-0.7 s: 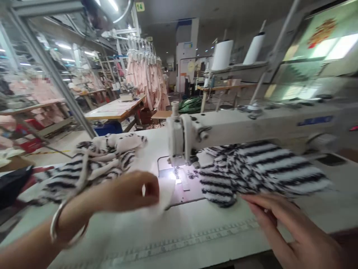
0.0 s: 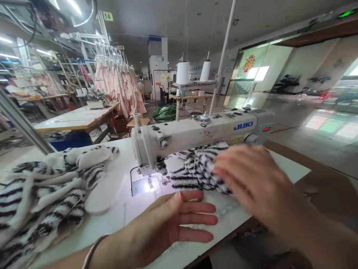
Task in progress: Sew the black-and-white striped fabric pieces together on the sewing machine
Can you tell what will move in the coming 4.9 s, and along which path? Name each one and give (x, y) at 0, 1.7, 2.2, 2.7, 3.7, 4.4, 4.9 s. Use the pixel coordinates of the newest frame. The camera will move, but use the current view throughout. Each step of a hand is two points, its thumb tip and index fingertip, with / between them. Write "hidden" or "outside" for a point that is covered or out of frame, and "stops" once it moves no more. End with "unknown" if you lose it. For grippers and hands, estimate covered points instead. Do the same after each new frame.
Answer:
black-and-white striped plush piece: (215, 166) hidden hidden (124, 258) (140, 227) (139, 228) (136, 229)
stack of striped plush pieces: (210, 163) (190, 177) (187, 168) (189, 171) stops
right hand: (221, 176)/(214, 175) (191, 160)/(192, 161) (190, 181)/(186, 168) (145, 244)/(150, 207) (154, 220)/(148, 210) (159, 225)/(149, 209) unknown

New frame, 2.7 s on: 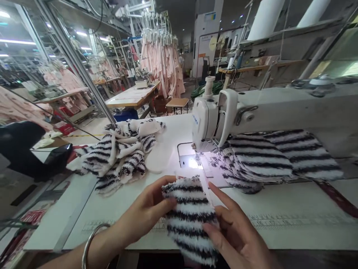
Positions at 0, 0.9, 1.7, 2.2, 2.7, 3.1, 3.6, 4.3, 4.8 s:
black-and-white striped plush piece: (190, 218) (194, 197) (191, 198) (188, 197) (197, 192) (198, 199) (198, 182) (199, 178) (195, 172)
left hand: (182, 197)/(184, 183) (187, 182)/(186, 173) (185, 175)/(181, 177) (186, 175)/(182, 177) (181, 169)/(186, 162) (198, 196)/(206, 186) (198, 182)/(205, 171) (194, 178)/(201, 176) (195, 183)/(201, 186)
right hand: (211, 216)/(210, 185) (208, 196)/(200, 185) (214, 204)/(201, 185) unknown

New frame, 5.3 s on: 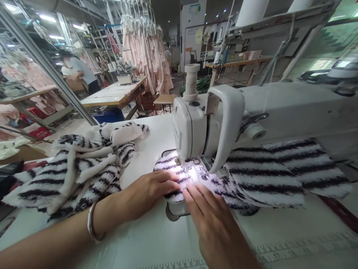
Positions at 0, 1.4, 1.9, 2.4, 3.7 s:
black-and-white striped plush piece: (174, 176) (177, 179) (182, 189) (179, 185) (170, 164)
left hand: (172, 189)/(184, 191) (173, 187)/(181, 188) (181, 194)/(186, 191) (184, 209)/(186, 203) (179, 182)/(186, 180)
right hand: (205, 213)/(182, 191) (207, 208)/(182, 188) (211, 199)/(188, 188) (241, 239)/(203, 206) (211, 201)/(189, 185)

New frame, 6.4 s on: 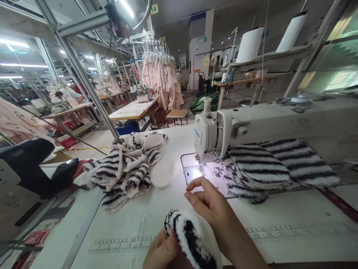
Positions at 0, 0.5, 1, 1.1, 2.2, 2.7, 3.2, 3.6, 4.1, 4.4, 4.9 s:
black-and-white striped plush piece: (191, 239) (183, 215) (129, 185) (117, 145) hidden hidden hidden hidden hidden hidden hidden
black-and-white striped plush piece: (258, 164) (258, 164) (258, 164) (258, 164) (258, 164) (289, 161) (227, 219) (206, 201) (205, 207) (204, 208) (199, 212)
white lining fabric piece: (163, 171) (163, 171) (163, 171) (163, 171) (208, 201) (216, 186) (216, 186) hidden hidden hidden hidden
left hand: (181, 229)/(190, 209) (174, 219)/(185, 214) (126, 170)/(133, 171) (115, 132)/(120, 136) (209, 218)/(218, 209) (280, 184)/(307, 199) (222, 205)/(225, 203) (198, 188)/(197, 185) (196, 190)/(197, 185) (200, 185)/(196, 178) (195, 186)/(193, 184)
right hand: (183, 191)/(186, 195) (198, 209)/(194, 205) unknown

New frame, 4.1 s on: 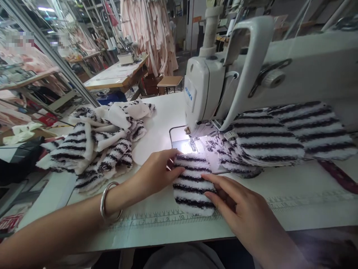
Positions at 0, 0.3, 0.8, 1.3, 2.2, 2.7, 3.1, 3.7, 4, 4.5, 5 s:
black-and-white striped plush piece: (194, 185) (192, 186) (185, 191) (197, 195) (193, 172) (189, 169) (189, 167) (184, 149) (182, 144) (179, 146) (185, 158)
left hand: (185, 169)/(186, 162) (189, 162)/(186, 155) (184, 164)/(182, 161) (193, 180)/(202, 167) (190, 165)/(197, 156) (182, 175)/(182, 179) (187, 178)/(195, 180) (183, 156)/(190, 159) (185, 153)/(191, 152) (183, 154)/(189, 156) (181, 158)/(193, 159)
right hand: (211, 189)/(203, 175) (210, 190)/(201, 177) (217, 197)/(200, 178) unknown

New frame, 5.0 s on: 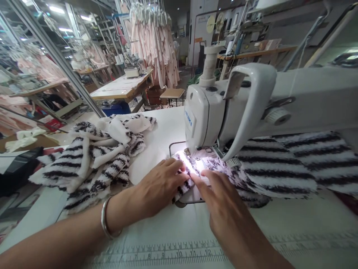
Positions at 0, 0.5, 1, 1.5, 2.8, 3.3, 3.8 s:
black-and-white striped plush piece: (183, 178) (191, 177) (185, 175) (184, 167) hidden hidden outside
left hand: (179, 180)/(192, 181) (192, 187)/(196, 182) (190, 196)/(192, 196) (194, 191)/(199, 191) unknown
right hand: (217, 193)/(193, 176) (221, 187)/(200, 177) (240, 226)/(210, 197) (225, 201)/(201, 183) unknown

